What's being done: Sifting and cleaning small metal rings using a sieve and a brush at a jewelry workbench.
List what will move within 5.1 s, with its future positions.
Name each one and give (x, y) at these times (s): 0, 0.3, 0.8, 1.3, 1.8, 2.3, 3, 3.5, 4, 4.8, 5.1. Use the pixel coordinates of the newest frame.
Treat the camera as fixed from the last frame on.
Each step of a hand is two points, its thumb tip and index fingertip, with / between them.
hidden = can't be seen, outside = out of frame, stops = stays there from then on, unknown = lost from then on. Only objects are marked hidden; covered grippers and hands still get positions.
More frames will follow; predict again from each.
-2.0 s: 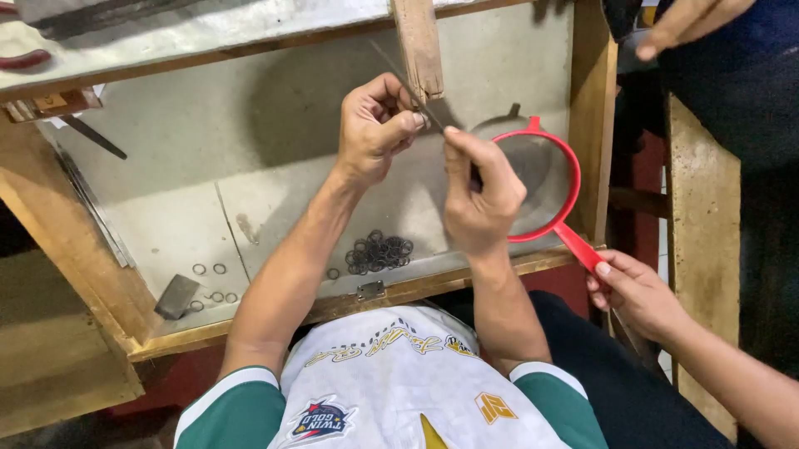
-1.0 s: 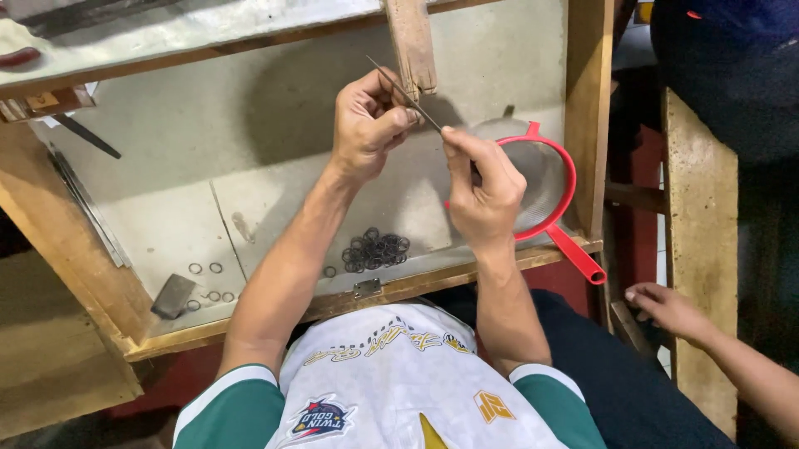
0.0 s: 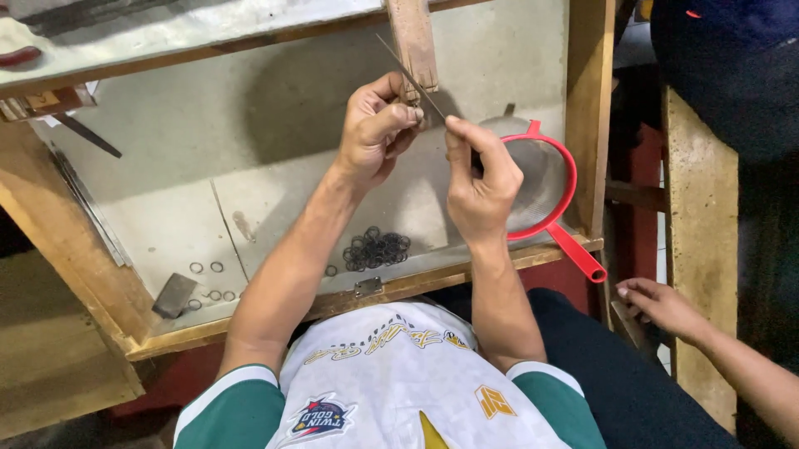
red plastic sieve: (521, 187) (521, 187) (521, 187) (521, 187) (517, 182) (450, 224) (437, 218) (290, 169) (301, 161) (327, 163) (329, 165)
thin metal needle file: (429, 100) (422, 96) (515, 147) (531, 182) (453, 203) (504, 206) (523, 153) stops
single small metal ring: (417, 109) (418, 108) (411, 145) (499, 197) hidden hidden hidden (268, 170) hidden hidden hidden
bunch of small dark metal rings: (376, 248) (376, 248) (376, 248) (376, 248) (376, 248) (376, 248) (376, 248) (376, 248) (397, 242) (392, 249) (404, 228)
left hand: (417, 113)/(411, 109) (418, 112)/(408, 108) (411, 141)/(406, 122) (477, 208)/(496, 198) (346, 227)/(347, 214) (342, 227)/(342, 214) (367, 246)/(362, 216) (225, 144)/(211, 165) (239, 138)/(221, 156) (275, 143)/(279, 144) (280, 141)/(261, 164)
right hand: (455, 135)/(452, 123) (446, 132)/(445, 118) (529, 182)/(531, 168) (537, 225)/(543, 213) (469, 232)/(471, 223) (504, 239)/(503, 217) (477, 233)/(483, 208) (390, 247)/(383, 233) (332, 271)/(323, 276) (392, 252)/(382, 247) (393, 242)/(397, 230)

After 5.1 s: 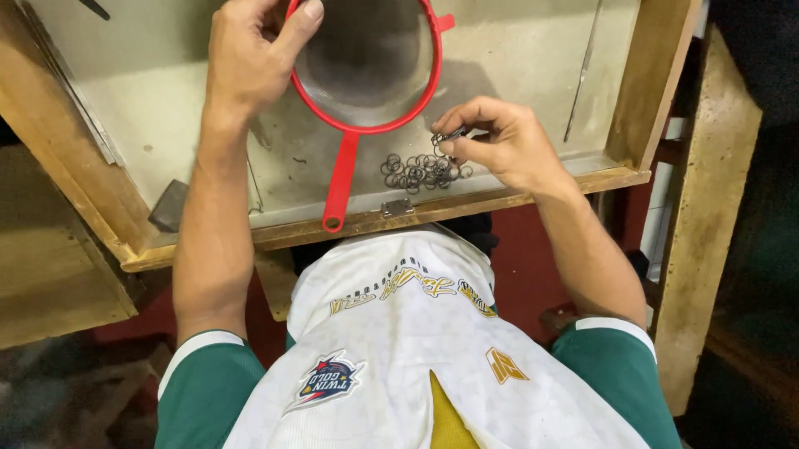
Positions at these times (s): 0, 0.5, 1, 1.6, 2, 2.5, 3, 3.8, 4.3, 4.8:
red plastic sieve: (365, 55) (380, 59) (381, 64) (373, 59) (374, 59) (371, 56) (373, 59) (369, 62) (365, 54) (377, 61)
bunch of small dark metal rings: (447, 140) (395, 73) (375, 87) (376, 81) (375, 78) (374, 75) (374, 73) (368, 78) (370, 71) (378, 81)
left hand: (317, 5)/(291, 36) (342, 19)/(339, 25) (343, 20)/(339, 34) (332, 10)/(317, 42) (333, 11)/(323, 32) (325, 11)/(321, 18) (328, 15)/(322, 18) (329, 18)/(323, 33) (322, 9)/(316, 25) (334, 19)/(328, 31)
right hand: (443, 148)/(449, 135) (406, 98)/(397, 74) (403, 90)/(387, 73) (387, 186)/(392, 179) (396, 185)/(431, 151) (429, 184)/(424, 168) (458, 147)/(457, 128) (380, 120)/(383, 111) (391, 186)/(405, 169) (439, 143)/(435, 143)

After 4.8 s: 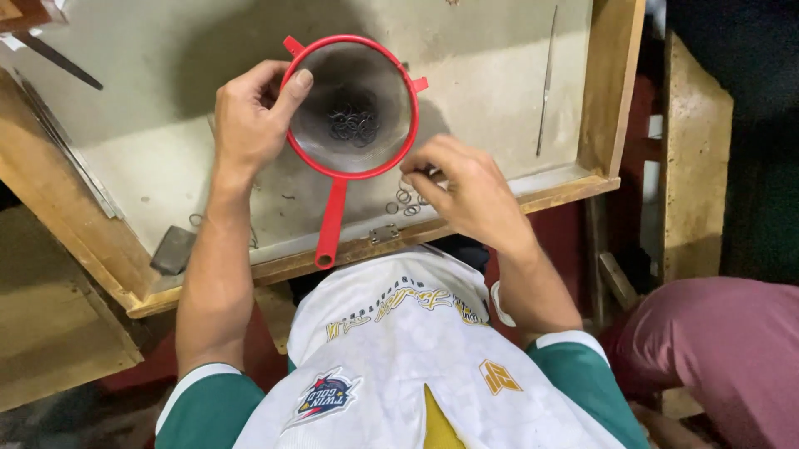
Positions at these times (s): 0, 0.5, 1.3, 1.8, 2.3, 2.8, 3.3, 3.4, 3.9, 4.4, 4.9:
red plastic sieve: (350, 106) (352, 111) (346, 108) (345, 109) (349, 114) (341, 106) (342, 108) (345, 110) (350, 111) (413, 115) (423, 116)
bunch of small dark metal rings: (352, 123) (351, 125) (345, 120) (344, 123) (338, 126) (337, 124) (339, 126) (340, 127) (345, 125) (405, 121) (413, 121)
left hand: (307, 75)/(303, 84) (312, 78)/(308, 87) (301, 76)/(297, 79) (300, 79)/(295, 83) (307, 83)/(307, 94) (296, 76)/(293, 85) (298, 77)/(295, 86) (302, 79)/(299, 88) (303, 77)/(302, 79) (374, 83)/(368, 86) (382, 98)/(375, 102)
right hand: (411, 175)/(408, 176) (438, 169)/(440, 163) (393, 207)/(407, 193) (403, 205)/(405, 195) (369, 150)/(347, 132) (379, 219)/(400, 201) (409, 190)/(399, 186) (382, 173)/(373, 152) (394, 212)/(411, 208) (436, 144)/(439, 136) (441, 155)/(454, 133)

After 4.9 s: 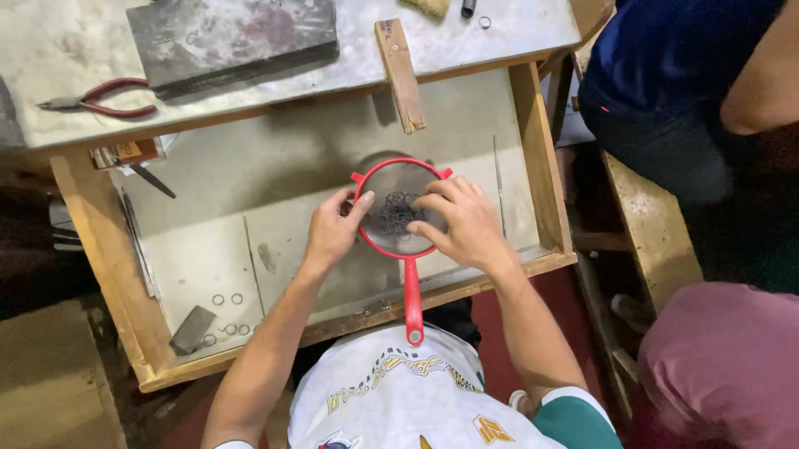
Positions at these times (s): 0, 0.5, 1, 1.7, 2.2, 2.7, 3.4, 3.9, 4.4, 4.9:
red plastic sieve: (402, 207) (369, 249) (382, 261) stops
wooden paintbrush with red tip: (427, 5) (427, 5) outside (487, 179) (501, 162) (469, 169) (467, 183) (471, 197) (460, 185) (477, 194)
bunch of small dark metal rings: (397, 213) (362, 249) (378, 260) stops
left hand: (370, 194)/(367, 199) (345, 219)/(344, 218) (348, 199)/(349, 198) (426, 170)/(437, 169) (405, 161)/(421, 161) (426, 220)/(421, 205) (402, 200)/(406, 206) (382, 157)/(401, 167) (401, 185)/(409, 177) (404, 193)/(410, 183)
right hand: (411, 226)/(418, 210) (422, 29)/outside (426, 3)/outside (451, 190)/(465, 200) (470, 170)/(485, 170) (445, 182)/(454, 185) (442, 196)/(449, 185) (436, 202)/(442, 196) (435, 197)/(447, 185) (442, 201)/(449, 190)

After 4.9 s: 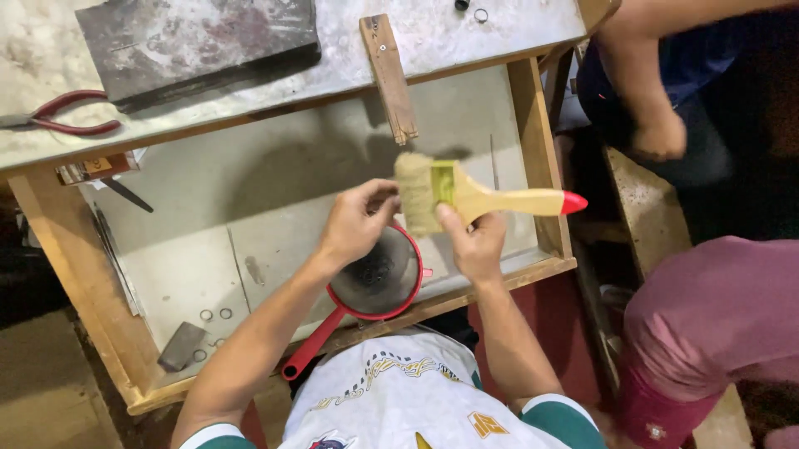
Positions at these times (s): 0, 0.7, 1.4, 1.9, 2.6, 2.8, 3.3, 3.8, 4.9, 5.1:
wooden paintbrush with red tip: (474, 198) (470, 195) (479, 180) (456, 191) (456, 221) (469, 183) (491, 184) (455, 215) (471, 178) (460, 207)
left hand: (397, 199)/(403, 188) (358, 161)/(381, 149) (396, 231)/(416, 228) (410, 249)/(407, 234) (399, 176)/(406, 156) (418, 196)/(415, 168) (379, 178)/(384, 161) (409, 202)/(421, 167) (395, 180)/(418, 167) (402, 195)/(410, 180)
right hand: (438, 207)/(445, 194) (436, 205)/(442, 189) (444, 197)/(449, 193) (427, 215)/(432, 207) (418, 239)/(423, 224) (441, 197)/(452, 188) (457, 197)/(461, 190) (418, 231)/(429, 200) (444, 188)/(455, 179) (420, 227)/(428, 206)

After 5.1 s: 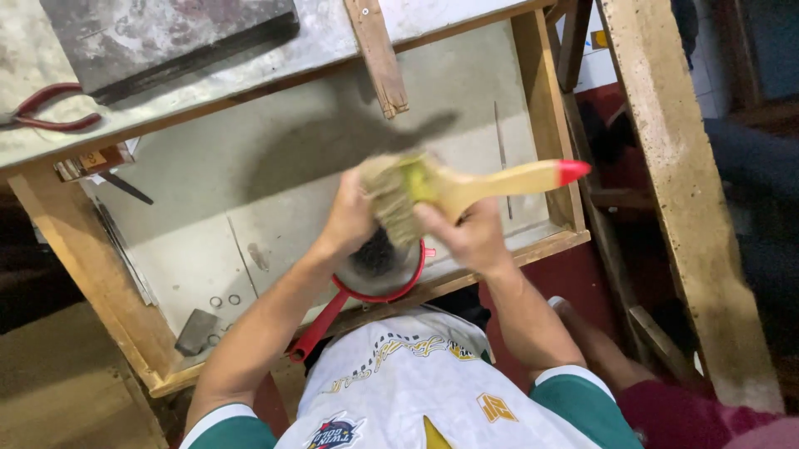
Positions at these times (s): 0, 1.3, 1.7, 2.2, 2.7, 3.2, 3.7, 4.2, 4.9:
wooden paintbrush with red tip: (457, 187) (470, 163) (416, 175) (421, 184) (414, 187) (409, 213) (435, 233) (407, 218) (405, 197)
left hand: (395, 177)/(404, 160) (406, 201)/(405, 156) (441, 182)/(417, 126) (432, 184)/(441, 143) (426, 182)/(437, 147) (420, 216)/(430, 173) (448, 237)/(462, 201) (416, 220)/(429, 181) (410, 199)/(422, 163)
right hand: (415, 210)/(423, 187) (446, 178)/(466, 175) (447, 194)/(439, 173) (450, 171)/(446, 175) (454, 172)/(455, 152) (478, 159)/(470, 146) (457, 176)/(448, 155) (438, 189)/(439, 167) (437, 172)/(432, 168)

